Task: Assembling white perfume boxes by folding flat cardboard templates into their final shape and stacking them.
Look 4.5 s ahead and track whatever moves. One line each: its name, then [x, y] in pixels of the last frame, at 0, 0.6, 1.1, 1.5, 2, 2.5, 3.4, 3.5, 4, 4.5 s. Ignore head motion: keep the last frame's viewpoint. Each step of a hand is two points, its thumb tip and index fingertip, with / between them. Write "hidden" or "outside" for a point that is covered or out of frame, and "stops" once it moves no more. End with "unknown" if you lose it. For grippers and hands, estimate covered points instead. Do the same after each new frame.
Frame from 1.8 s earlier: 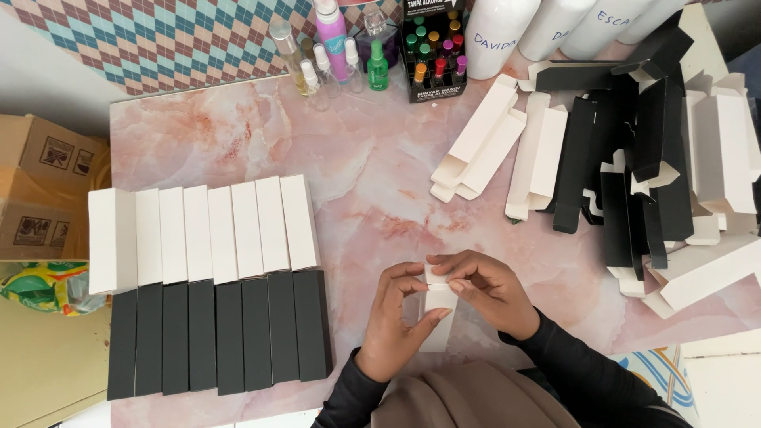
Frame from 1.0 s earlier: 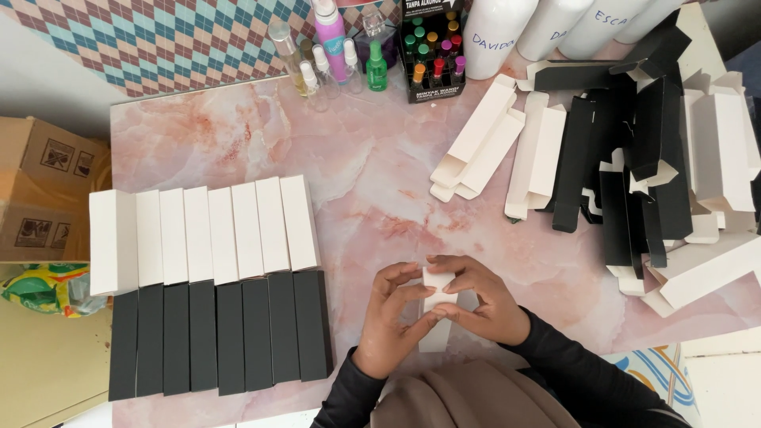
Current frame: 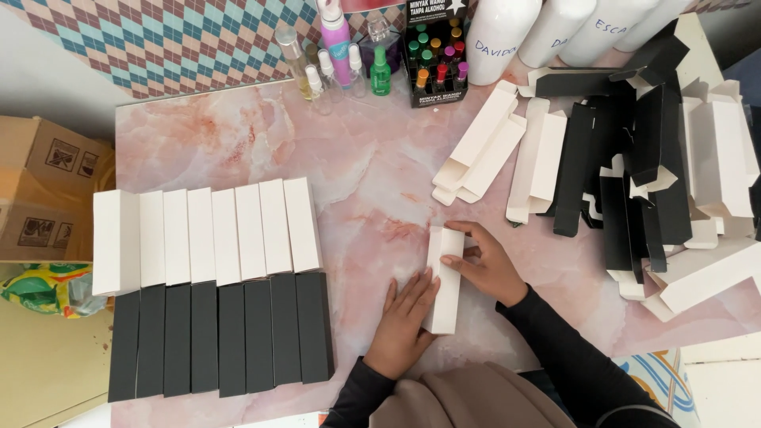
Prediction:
white perfume box: [445, 281] [450, 300] [439, 300] [431, 299] [430, 300] [429, 293] [423, 285] [422, 284] [420, 285] [431, 285]
left hand: [442, 331]/[437, 280] [466, 335]/[437, 283] [457, 328]/[427, 278] [445, 320]/[426, 294] [448, 323]/[429, 294] [445, 318]/[406, 270] [443, 352]/[391, 270] [450, 351]/[399, 278] [444, 334]/[399, 279] [448, 336]/[416, 281]
right hand: [444, 256]/[447, 225] [459, 271]/[458, 270] [449, 291]/[445, 286] [437, 306]/[442, 292] [440, 306]/[444, 298] [446, 303]/[448, 260] [431, 284]/[440, 230] [422, 301]/[427, 223] [400, 248]/[415, 232] [427, 297]/[422, 236]

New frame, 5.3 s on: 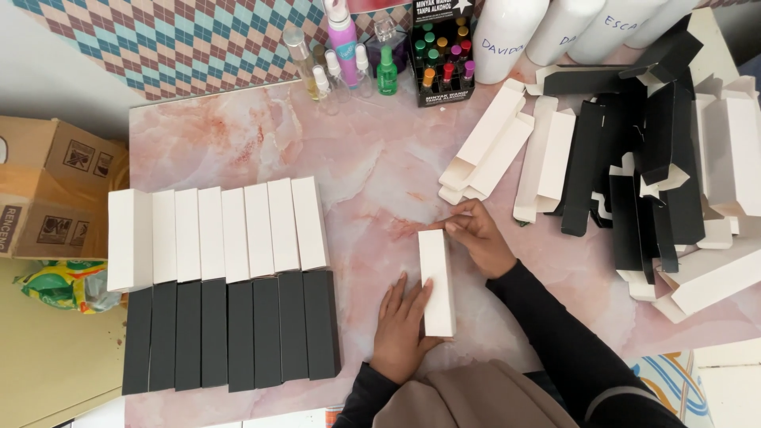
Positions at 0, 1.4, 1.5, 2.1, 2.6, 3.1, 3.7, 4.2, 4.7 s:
right hand: [448, 225]/[453, 218] [437, 306]/[431, 241] [436, 285]/[437, 236] [455, 225]/[458, 218] [434, 262]/[438, 233] [450, 248]/[462, 224] [460, 225]/[465, 221] [437, 243]/[443, 235] [461, 244]/[468, 228]

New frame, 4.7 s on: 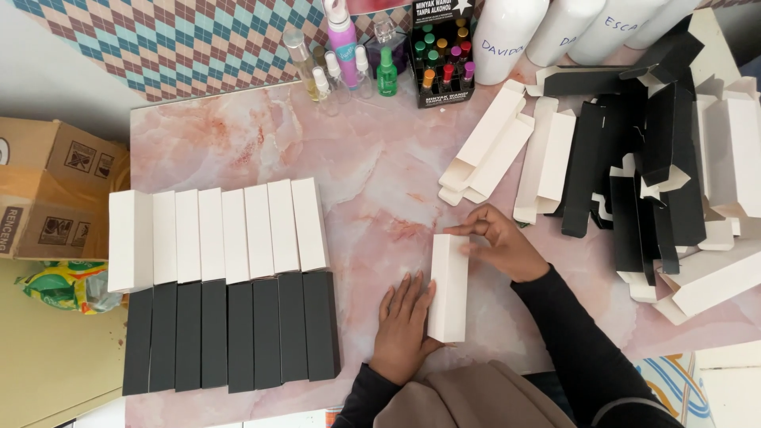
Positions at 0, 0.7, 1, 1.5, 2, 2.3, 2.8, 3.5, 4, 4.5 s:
white perfume box: [448, 288] [447, 288] [449, 289] [449, 288] [451, 285] [456, 286] [453, 288] [333, 310] [183, 270] [147, 235]
left hand: [454, 340]/[432, 282] [455, 340]/[446, 290] [458, 344]/[433, 285] [460, 342]/[434, 284] [450, 343]/[422, 282] [454, 337]/[439, 291] [449, 339]/[436, 294] [342, 380]/[318, 352] [191, 330]/[177, 313] [159, 285]/[148, 268]
right hand: [461, 246]/[468, 229] [459, 220]/[464, 221] [455, 251]/[454, 235] [455, 220]/[457, 220] [449, 284]/[469, 230] [442, 263]/[459, 227] [458, 236]/[455, 241] [345, 253]/[344, 239] [193, 234]/[202, 210] [159, 208]/[165, 185]

